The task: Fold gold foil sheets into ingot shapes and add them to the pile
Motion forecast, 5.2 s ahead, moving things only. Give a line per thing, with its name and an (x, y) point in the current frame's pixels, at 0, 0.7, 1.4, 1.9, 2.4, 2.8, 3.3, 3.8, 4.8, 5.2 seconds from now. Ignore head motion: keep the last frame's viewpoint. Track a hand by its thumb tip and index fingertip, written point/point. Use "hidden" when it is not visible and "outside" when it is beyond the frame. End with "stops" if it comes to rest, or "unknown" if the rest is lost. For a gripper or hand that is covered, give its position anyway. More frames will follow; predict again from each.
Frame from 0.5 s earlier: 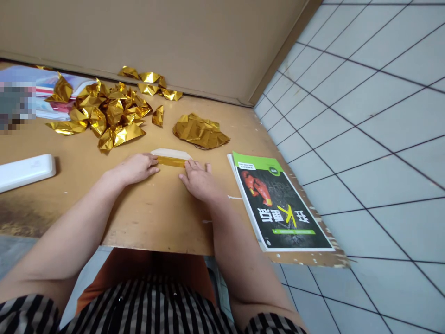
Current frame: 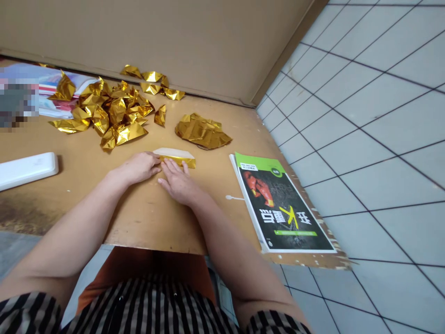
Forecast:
right hand: (158, 177)/(160, 162) (174, 174)/(175, 163) (174, 173)/(175, 163) (174, 173)/(176, 163) (173, 174)/(176, 166) (164, 177)/(162, 166) (159, 178)/(159, 164) stops

